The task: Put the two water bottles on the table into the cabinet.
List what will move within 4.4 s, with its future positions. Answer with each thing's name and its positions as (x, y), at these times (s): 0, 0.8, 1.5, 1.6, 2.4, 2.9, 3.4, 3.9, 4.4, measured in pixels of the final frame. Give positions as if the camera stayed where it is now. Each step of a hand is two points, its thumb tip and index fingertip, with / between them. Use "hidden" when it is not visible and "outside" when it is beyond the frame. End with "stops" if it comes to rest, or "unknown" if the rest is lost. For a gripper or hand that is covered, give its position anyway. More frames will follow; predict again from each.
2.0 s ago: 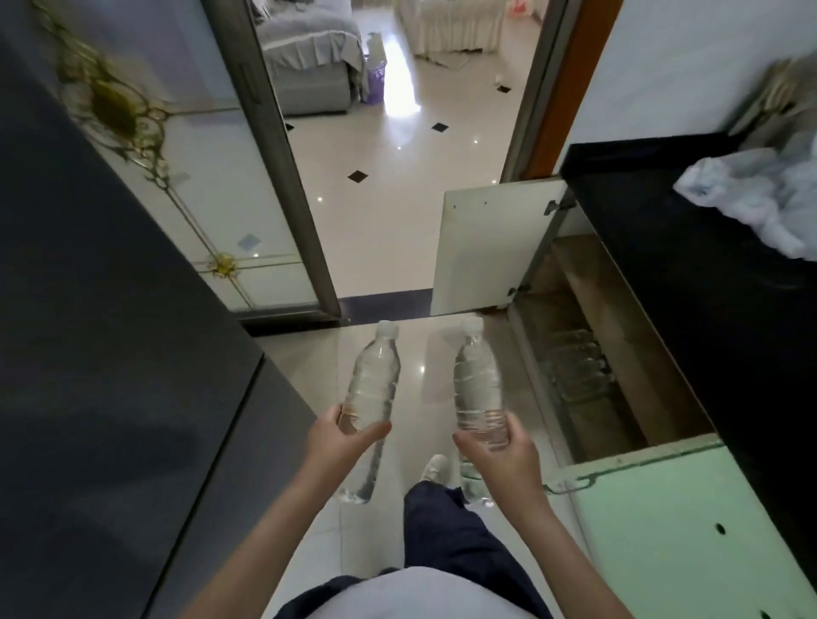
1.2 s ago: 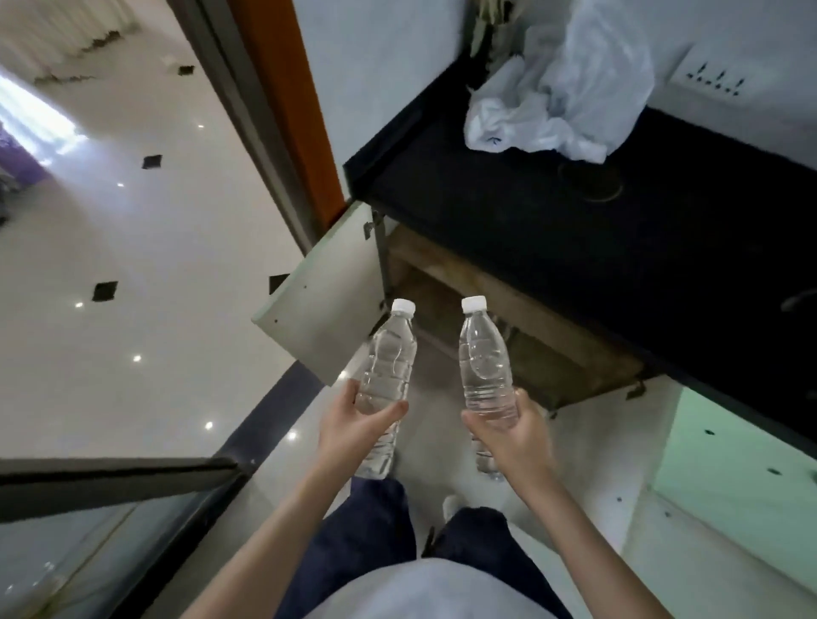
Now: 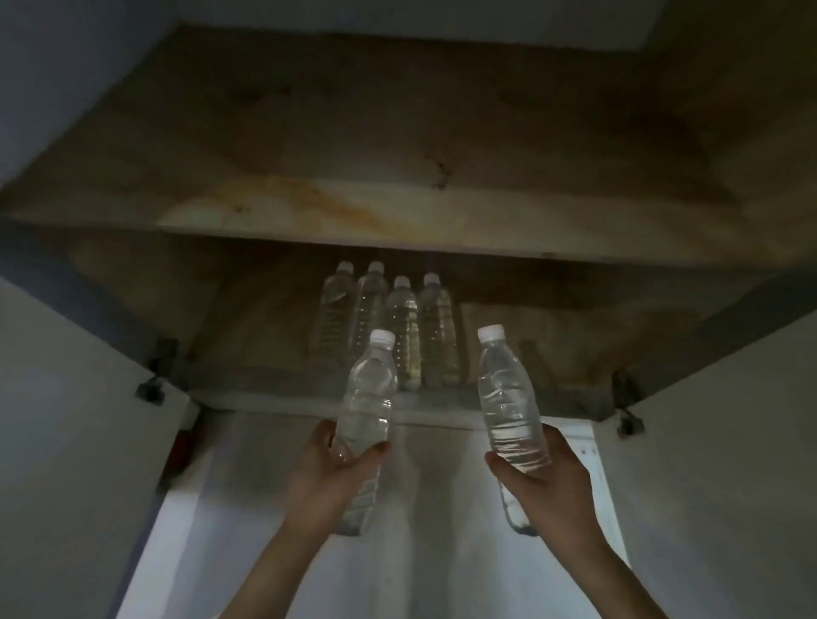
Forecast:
clear water bottle with white cap: (365, 428) (393, 347) (398, 316) (399, 313) (418, 324) (420, 320) (423, 318) (432, 232) hidden
clear water bottle with white cap: (513, 428) (482, 368) (473, 346) (471, 342) (474, 340) (472, 334) (472, 333) (525, 251) hidden
left hand: (383, 445)/(357, 442) (416, 355)/(401, 354) (411, 330)/(397, 323) (413, 324)/(401, 321) (431, 354)/(417, 326) (435, 358)/(415, 322) (425, 362)/(411, 332) (401, 384)/(388, 370) unknown
right hand: (489, 455)/(513, 431) (467, 381)/(475, 383) (460, 353)/(465, 350) (459, 347)/(467, 349) (460, 376)/(480, 346) (460, 371)/(481, 343) (464, 378)/(480, 351) (628, 374)/(607, 366) unknown

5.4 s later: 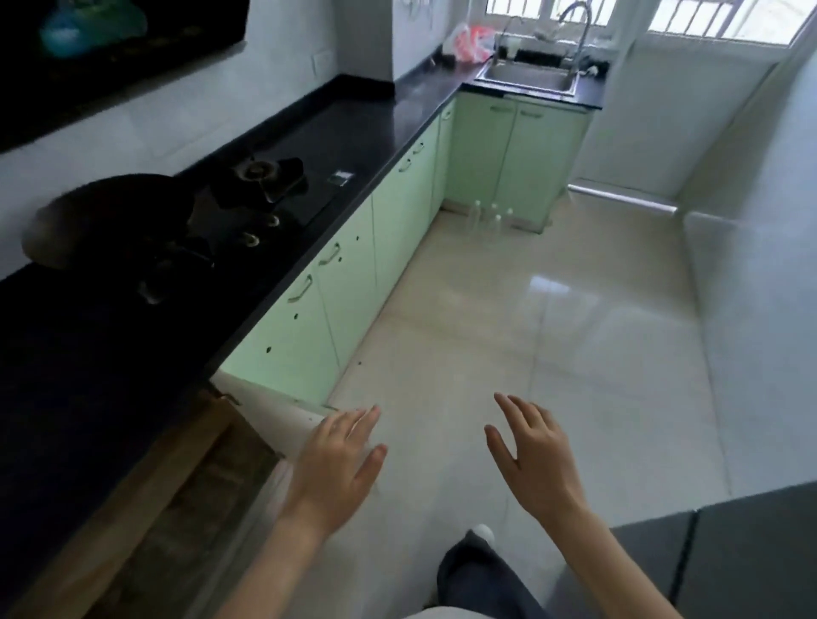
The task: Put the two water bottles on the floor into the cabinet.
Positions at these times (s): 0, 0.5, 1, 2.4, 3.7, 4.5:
left hand: (384, 441)/(377, 419) (539, 312)/(525, 304) (527, 222)/(515, 230) (539, 98)/(531, 106) (534, 141)/(523, 149) (498, 240)/(483, 240)
right hand: (490, 426)/(500, 402) (617, 328)/(620, 325) (578, 240)/(582, 243) (574, 97)/(575, 101) (555, 133)/(550, 136) (514, 235)/(512, 232)

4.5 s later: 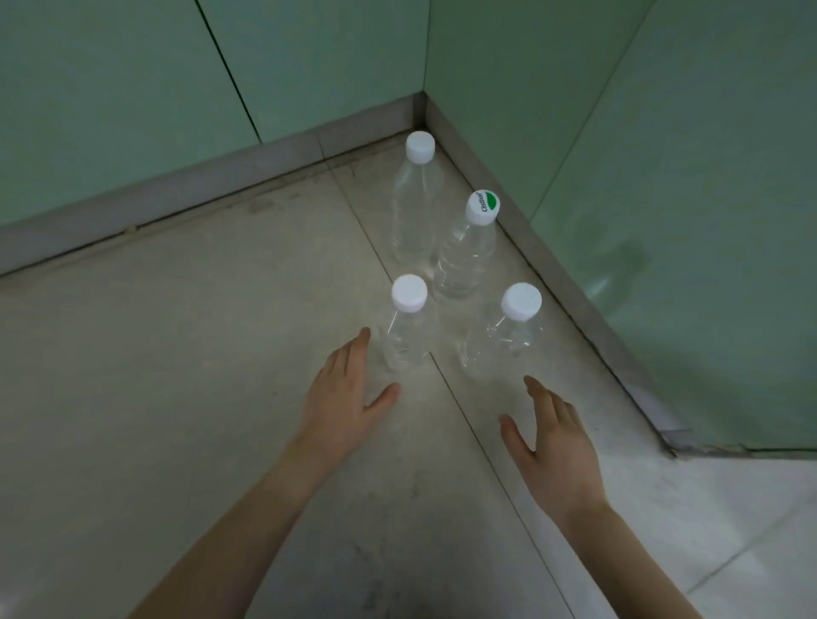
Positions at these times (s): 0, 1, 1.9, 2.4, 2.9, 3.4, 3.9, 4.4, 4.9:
clear ribbed water bottle with white cap: (406, 332) (350, 440) hidden hidden hidden hidden hidden hidden hidden
clear ribbed water bottle with white cap: (499, 340) (528, 450) hidden hidden hidden hidden hidden hidden hidden
left hand: (399, 383)/(364, 332) (410, 495)/(349, 437) unknown
right hand: (504, 414)/(526, 379) (473, 521)/(513, 463) unknown

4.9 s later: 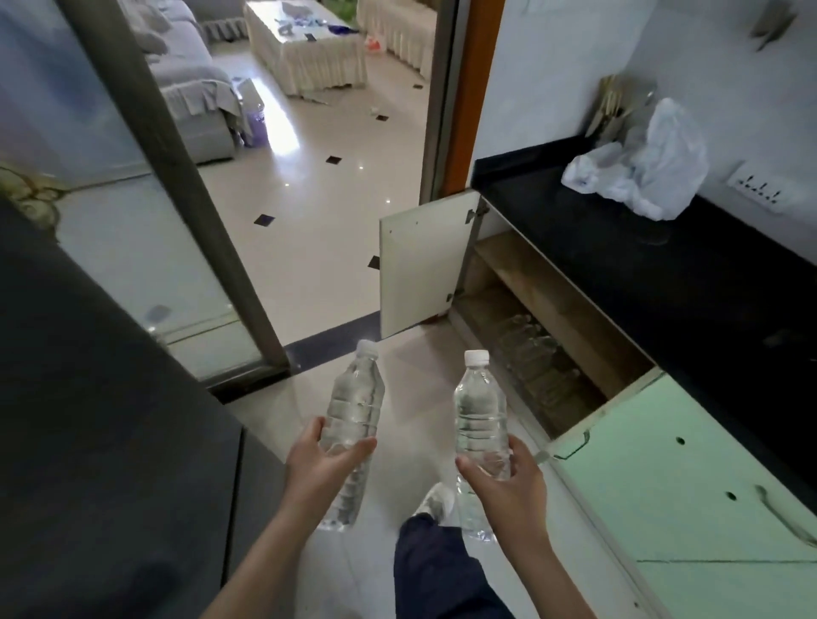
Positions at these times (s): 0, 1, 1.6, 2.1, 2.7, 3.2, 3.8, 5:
clear ribbed water bottle with white cap: (349, 431) (486, 196) (506, 256) (488, 330) (507, 327) (519, 328) stops
clear ribbed water bottle with white cap: (480, 442) (533, 271) (524, 317) (511, 376) (536, 366) (540, 358) (540, 358) (541, 365)
left hand: (376, 444)/(351, 430) (481, 248)/(475, 246) (494, 294)/(491, 287) (484, 350)/(481, 344) (511, 339)/(511, 333) (529, 339)/(529, 335) (519, 342)/(523, 336) (511, 343)/(516, 336)
right hand: (456, 459)/(481, 444) (516, 268)/(531, 272) (510, 316)/(522, 317) (502, 372)/(511, 377) (529, 363)/(532, 365) (536, 355)/(538, 356) (534, 356)/(538, 355) (532, 362)/(543, 363)

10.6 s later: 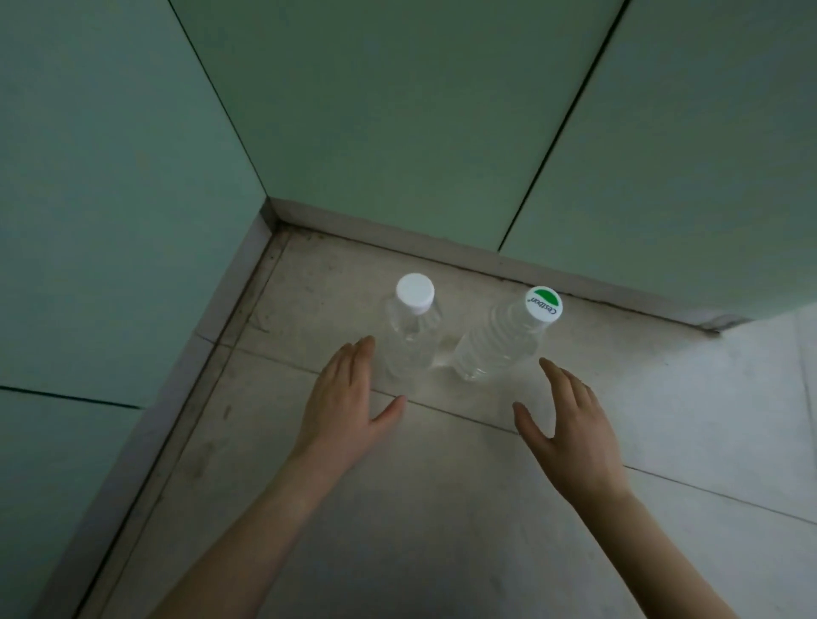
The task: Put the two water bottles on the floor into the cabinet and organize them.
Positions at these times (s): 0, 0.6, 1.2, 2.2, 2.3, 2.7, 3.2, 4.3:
clear water bottle with plain white cap: (411, 334) (410, 330) (399, 412) hidden hidden hidden hidden hidden
clear water bottle with green-logo cap: (502, 338) (503, 335) (513, 402) hidden hidden hidden hidden hidden
left hand: (404, 395)/(365, 343) (438, 358)/(403, 319) (428, 458)/(389, 421) unknown
right hand: (515, 408)/(542, 362) (468, 372)/(491, 331) (468, 452)/(497, 412) unknown

